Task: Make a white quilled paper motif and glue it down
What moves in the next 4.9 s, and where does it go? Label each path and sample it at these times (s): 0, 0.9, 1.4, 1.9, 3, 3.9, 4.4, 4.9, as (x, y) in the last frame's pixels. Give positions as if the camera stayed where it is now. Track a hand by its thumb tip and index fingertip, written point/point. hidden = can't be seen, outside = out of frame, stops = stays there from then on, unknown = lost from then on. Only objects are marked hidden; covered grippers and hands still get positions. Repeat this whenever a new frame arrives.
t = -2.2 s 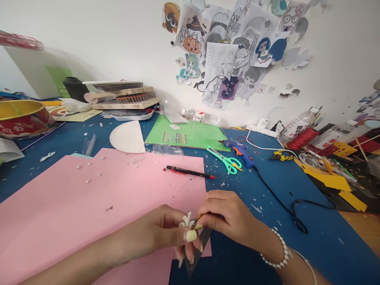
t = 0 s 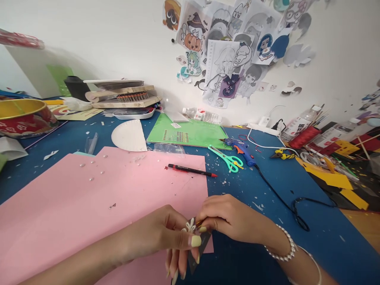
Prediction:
white quilled paper motif: (190, 228) (187, 215) (188, 214) (188, 212) (192, 207) (191, 207) (193, 211) (192, 214)
yellow tweezers: (199, 224) (199, 214) (201, 213) (202, 212) (217, 203) hidden hidden hidden
left hand: (205, 236)/(203, 266) (200, 223)/(200, 250) (201, 222)/(205, 244) (201, 220)/(205, 241) (201, 219)/(203, 217) (194, 200)/(195, 205) (195, 204)/(197, 212) (195, 205)/(195, 214)
right hand: (200, 223)/(197, 231) (201, 212)/(195, 217) (208, 216)/(195, 210) (206, 213)/(197, 206) (204, 208)/(202, 208) (210, 196)/(202, 195) (205, 205)/(201, 208) (204, 210)/(202, 211)

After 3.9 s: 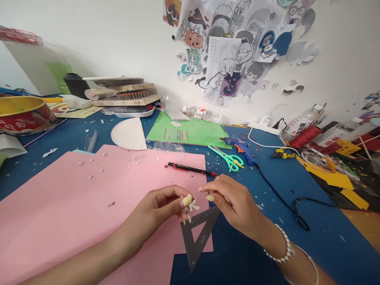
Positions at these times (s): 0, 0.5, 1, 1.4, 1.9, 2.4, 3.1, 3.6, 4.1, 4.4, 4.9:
white quilled paper motif: (191, 206) (193, 210) (192, 213) (192, 218) (192, 219) (192, 231) (192, 246) (193, 237) (192, 219) (189, 206) (194, 200)
yellow tweezers: hidden hidden hidden hidden hidden hidden hidden hidden (217, 215) (212, 225) (216, 223)
left hand: (193, 198)/(194, 204) (195, 203)/(196, 211) (194, 204)/(194, 213) (197, 207)/(192, 213) (197, 208)/(194, 217) (198, 219)/(193, 225) (202, 235)/(198, 238) (200, 224)/(195, 230) (198, 210)/(192, 215) (195, 207)/(193, 205) (193, 208)/(193, 204)
right hand: (210, 195)/(201, 194) (204, 204)/(200, 207) (203, 209)/(201, 210) (202, 215)/(199, 216) (201, 215)/(201, 219) (201, 227)/(200, 231) (199, 239)/(200, 245) (200, 236)/(200, 236) (197, 239)/(199, 227) (198, 220)/(201, 224) (202, 213)/(205, 219)

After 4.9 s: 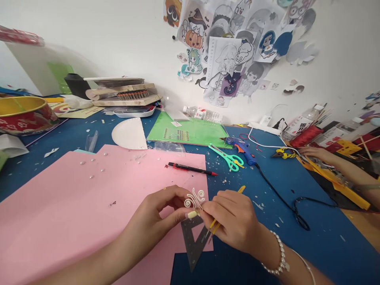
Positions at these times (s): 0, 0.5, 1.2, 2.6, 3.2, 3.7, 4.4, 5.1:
white quilled paper motif: (195, 199) (198, 209) (197, 209) (199, 216) (194, 221) (197, 228) (201, 225) (198, 211)
yellow tweezers: (217, 222) (233, 205) (226, 207) (226, 211) (224, 223) (219, 221) (218, 212) (223, 210)
left hand: (194, 207)/(194, 203) (196, 212)/(196, 221) (194, 219)/(193, 209) (198, 227)/(203, 221) (200, 224)/(205, 206) (206, 233)/(209, 212) (203, 225)/(200, 226) (198, 216)/(203, 217)
right hand: (203, 213)/(206, 218) (213, 207)/(208, 204) (209, 208)/(202, 206) (204, 222)/(204, 217) (202, 228)/(198, 222) (202, 242)/(194, 218) (200, 217)/(205, 222) (201, 225)/(195, 202)

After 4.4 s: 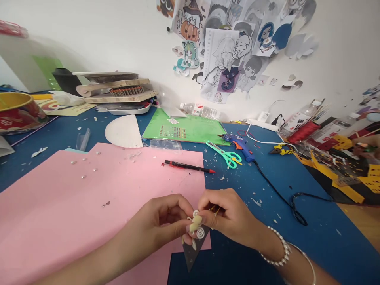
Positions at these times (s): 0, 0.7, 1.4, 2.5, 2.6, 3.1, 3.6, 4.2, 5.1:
white quilled paper motif: (197, 225) (194, 210) (191, 208) (193, 210) (191, 209) (192, 211) (193, 213) (192, 213) (191, 208)
yellow tweezers: (215, 211) (219, 209) (216, 210) (220, 219) (220, 218) (219, 218) (218, 227) (217, 231) (215, 211)
left hand: (199, 225)/(196, 226) (194, 215)/(199, 216) (195, 214)/(193, 218) (199, 219)/(194, 226) (199, 216)/(194, 224) (198, 219)/(194, 227) (198, 221)/(193, 228) (197, 220)/(194, 227) (196, 211)/(194, 221)
right hand: (196, 217)/(202, 222) (197, 225)/(191, 202) (198, 214)/(198, 218) (197, 228)/(200, 214) (198, 227)/(198, 213) (199, 224)/(201, 215) (200, 222)/(198, 215) (200, 224)/(198, 219) (198, 206)/(197, 218)

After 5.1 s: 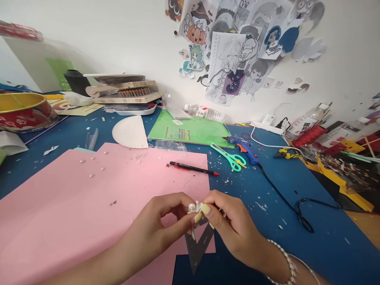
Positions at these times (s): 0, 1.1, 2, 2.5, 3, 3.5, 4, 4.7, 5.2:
white quilled paper motif: (197, 209) (195, 207) (193, 206) (196, 205) (195, 206) (196, 207) (196, 208) (199, 212) (205, 233)
yellow tweezers: (221, 214) (221, 205) (217, 213) (218, 211) (219, 210) (219, 210) (221, 215) (238, 213) (235, 230)
left hand: (202, 212)/(200, 222) (201, 215)/(203, 221) (199, 214)/(201, 222) (201, 213)/(199, 219) (203, 213)/(201, 222) (204, 215)/(202, 221) (205, 218)/(204, 225) (206, 221)/(203, 230) (211, 246)/(211, 253)
right hand: (204, 208)/(202, 220) (203, 205)/(208, 217) (201, 208)/(201, 219) (206, 201)/(206, 216) (200, 205)/(204, 220) (201, 207)/(205, 224) (202, 204)/(207, 225) (209, 234)/(210, 207) (208, 266)/(195, 227)

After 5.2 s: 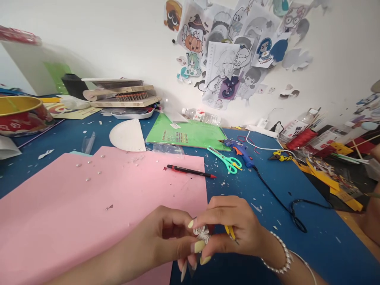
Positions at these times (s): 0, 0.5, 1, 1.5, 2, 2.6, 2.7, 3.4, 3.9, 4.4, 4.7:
white quilled paper motif: (201, 234) (204, 230) (200, 231) (201, 240) (201, 251) (202, 274) (201, 269) (198, 228) (199, 233) (204, 238) (205, 238)
yellow tweezers: (230, 230) (236, 224) (226, 228) (212, 228) (219, 221) (217, 227) (215, 225) (215, 218) (216, 234) (224, 224) (226, 221)
left hand: (208, 247)/(208, 254) (204, 245)/(211, 253) (202, 236)/(203, 247) (204, 244)/(206, 251) (204, 253)/(211, 267) outside/(214, 283) (202, 280)/(211, 284) (202, 233)/(203, 248) (202, 236)/(205, 249) (205, 262)/(213, 258) (202, 257)/(209, 260)
right hand: (205, 266)/(192, 229) (206, 253)/(198, 221) (208, 260)/(194, 221) (217, 228)/(209, 232) (210, 249)/(207, 247) (208, 281)/(208, 275) (209, 269)/(206, 268) (197, 251)/(190, 218) (199, 244)/(192, 224) (208, 258)/(199, 231) (209, 260)/(200, 230)

